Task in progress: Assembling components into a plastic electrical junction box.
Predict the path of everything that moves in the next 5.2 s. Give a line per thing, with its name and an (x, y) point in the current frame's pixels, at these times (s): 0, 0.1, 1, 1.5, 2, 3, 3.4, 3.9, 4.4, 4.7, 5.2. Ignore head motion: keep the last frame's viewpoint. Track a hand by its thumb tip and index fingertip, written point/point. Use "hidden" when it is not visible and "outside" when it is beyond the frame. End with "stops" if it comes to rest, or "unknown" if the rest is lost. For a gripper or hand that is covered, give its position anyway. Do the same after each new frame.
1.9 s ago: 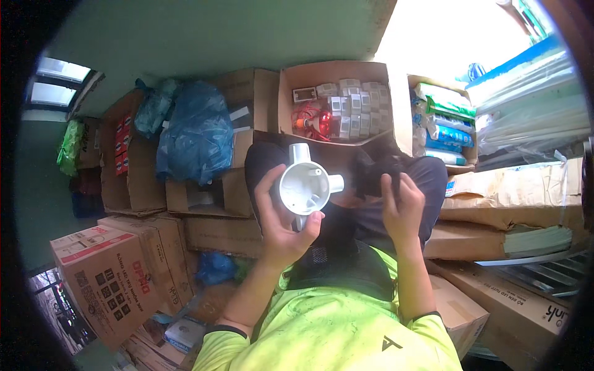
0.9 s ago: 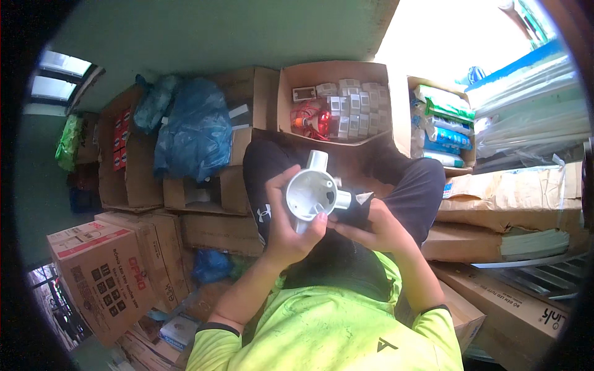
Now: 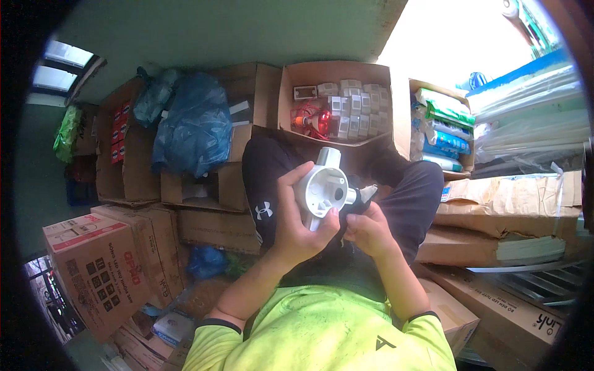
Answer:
white three-way junction box: (324, 191) (316, 188) (321, 191) (303, 180) (311, 184) (301, 200) (310, 198) (304, 197) (310, 197) (315, 200) (314, 200)
black and grey cloth: (357, 206) (349, 210) (362, 198) (369, 188) (359, 213) (358, 207) (344, 222) (351, 181) (358, 202) (347, 215) (350, 225)
left hand: (326, 209)/(305, 167) (322, 206)/(298, 165) (326, 211)/(305, 163) (300, 196)/(288, 149) (328, 214)/(293, 150) (287, 211)/(286, 171) (308, 231)/(289, 175) (274, 213)/(286, 163) (282, 202)/(297, 165) (303, 217)/(296, 175) (302, 215)/(297, 172)
right hand: (347, 218)/(338, 207) (330, 227)/(327, 213) (352, 209)/(346, 207) (377, 195)/(362, 184) (345, 227)/(338, 220) (331, 225)/(328, 210) (349, 200)/(328, 193) (355, 207)/(349, 200) (354, 216)/(333, 204) (339, 204)/(328, 197) (364, 192)/(336, 193)

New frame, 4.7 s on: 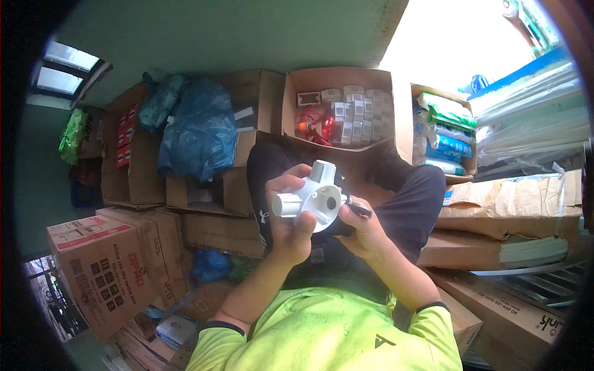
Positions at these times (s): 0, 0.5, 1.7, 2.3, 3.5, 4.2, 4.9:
white three-way junction box: (316, 202) (315, 201) (300, 194) (292, 199) (301, 196) (304, 204) (311, 207)
black and grey cloth: (348, 217) (351, 227) (334, 219) (344, 202) (312, 200) (318, 207) (317, 213)
left hand: (304, 217)/(298, 178) (303, 215)/(299, 175) (255, 190)/(281, 173) (257, 214)/(274, 172) (265, 191)/(295, 176) (268, 191)/(301, 186) (280, 189)/(313, 188)
right hand: (340, 206)/(330, 200) (364, 195)/(338, 196) (353, 211)/(322, 204) (350, 213)/(346, 210) (297, 228)/(309, 202) (306, 227)/(316, 207) (307, 239)/(314, 221)

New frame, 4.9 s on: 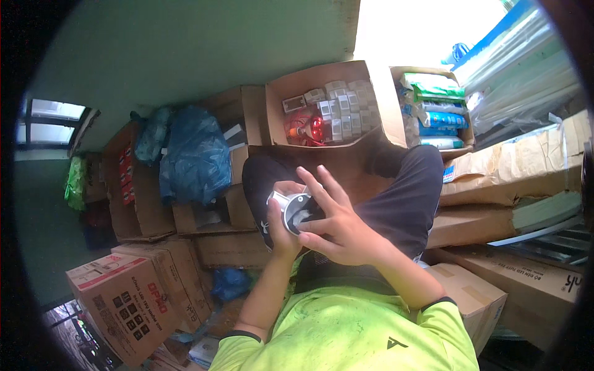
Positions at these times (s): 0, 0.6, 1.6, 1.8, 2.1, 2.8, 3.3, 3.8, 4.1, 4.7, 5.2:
white three-way junction box: (299, 211) (284, 205) (291, 206) (289, 203) (297, 208) (270, 212) (214, 206) (178, 193) (138, 180) (158, 168) (157, 168)
black and grey cloth: (306, 215) (349, 194) (309, 227) (307, 229) (308, 229) (301, 234) (280, 225) (299, 208) (297, 202) (287, 193) (288, 194)
left hand: (264, 199)/(298, 191) (245, 188)/(287, 182) (255, 197)/(293, 192) (252, 200)/(291, 188) (262, 207)/(297, 191) (251, 213)/(287, 193) (201, 208)/(228, 189) (170, 208)/(184, 186) (131, 186)/(139, 183) (158, 164)/(157, 173) (164, 165)/(158, 168)
right hand: (300, 242)/(305, 224) (366, 205)/(344, 200) (304, 220)/(291, 223) (303, 228)/(293, 233) (301, 244)/(298, 245) (294, 255)/(297, 240) (279, 247)/(287, 229) (295, 222)/(302, 219) (292, 218)/(302, 211) (284, 209)/(295, 197) (287, 209)/(296, 193)

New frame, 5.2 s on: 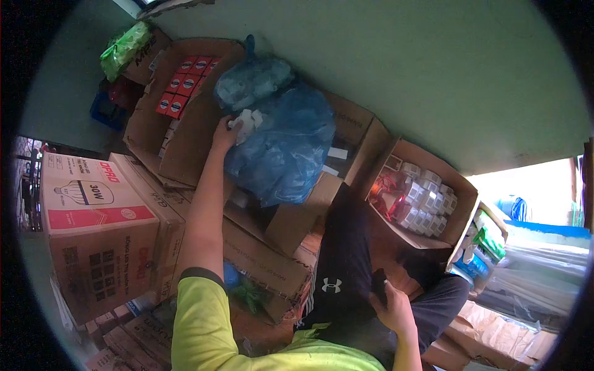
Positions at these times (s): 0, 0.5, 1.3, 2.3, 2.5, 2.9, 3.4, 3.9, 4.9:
black and grey cloth: (379, 284) (380, 282) (381, 280) (390, 300) (401, 305) (436, 315) (449, 316) (437, 311) (463, 322)
large blue plastic bag: (286, 146) (292, 148) (303, 145) (288, 144) stops
white three-way junction box: hidden hidden hidden (236, 131) (216, 124) (373, 264) (437, 299) (436, 298) (430, 298)
left hand: (248, 124)/(237, 118) (255, 144)/(253, 140) (297, 165)/(297, 160) (229, 143)/(226, 144) (199, 133)/(199, 136) (334, 274)/(323, 276) (417, 310)/(401, 316) (411, 313)/(441, 286) (423, 314)/(434, 277)
right hand: (372, 298)/(384, 285) (374, 295)/(383, 285) (375, 293)/(385, 284) (383, 313)/(393, 298) (390, 319)/(403, 298) (415, 334)/(430, 306) (432, 329)/(444, 305) (422, 324)/(442, 301) (452, 329)/(459, 315)

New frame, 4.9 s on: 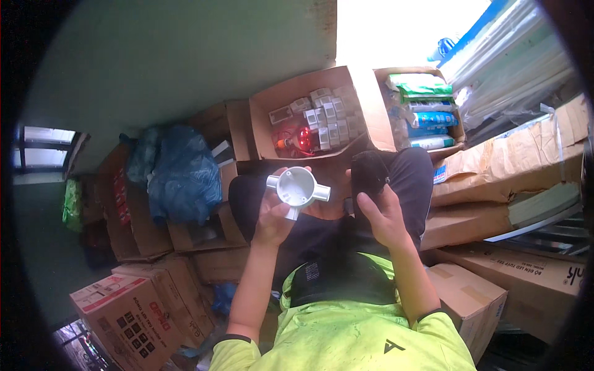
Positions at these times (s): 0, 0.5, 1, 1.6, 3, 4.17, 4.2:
black and grey cloth: (368, 177) (323, 211) (308, 213) (262, 268) (352, 180) (329, 196) (329, 196)
white three-way junction box: (296, 186) (301, 203) (299, 201) (287, 150) (299, 186) (307, 200) (307, 200)
left hand: (288, 206)/(290, 167) (276, 192)/(303, 177) (280, 183)/(304, 179) (269, 138)/(284, 136) (273, 170)/(300, 164) (285, 184)/(306, 175) (286, 185)/(306, 177)
right hand: (357, 195)/(355, 175) (321, 224)/(320, 204) (307, 229)/(319, 211) (299, 264)/(275, 251) (347, 184)/(345, 174) (320, 195)/(329, 188) (320, 195)/(330, 189)

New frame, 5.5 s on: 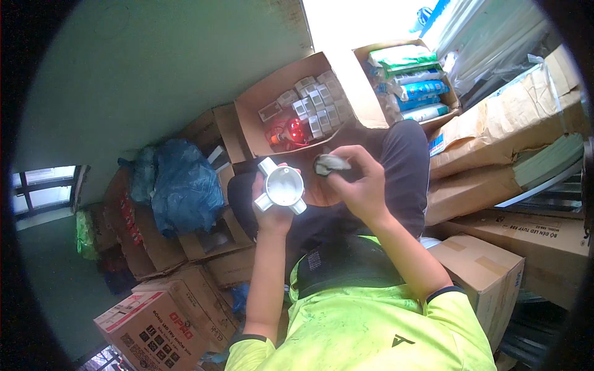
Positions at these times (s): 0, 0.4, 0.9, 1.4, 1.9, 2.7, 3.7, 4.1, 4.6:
black and grey cloth: (334, 167) (304, 187) (307, 198) (308, 197) (326, 181) (315, 183) (320, 172) (317, 186) (313, 180)
white three-way junction box: (283, 186) (291, 191) (295, 196) (293, 195) (288, 191) stops
left hand: (254, 174)/(281, 164) (266, 177)/(287, 168) (275, 181)/(294, 173) (272, 181)/(294, 173) (260, 177)/(286, 169) (267, 177)/(291, 169) (262, 176)/(287, 165) (265, 178)/(291, 168) (266, 178)/(286, 166)
right hand: (332, 172)/(336, 157) (307, 198)/(303, 185) (308, 213)/(305, 201) (309, 210)/(307, 195) (327, 185)/(326, 181) (311, 185)/(313, 179) (327, 172)/(321, 164) (316, 186)/(313, 174) (305, 200)/(301, 182)

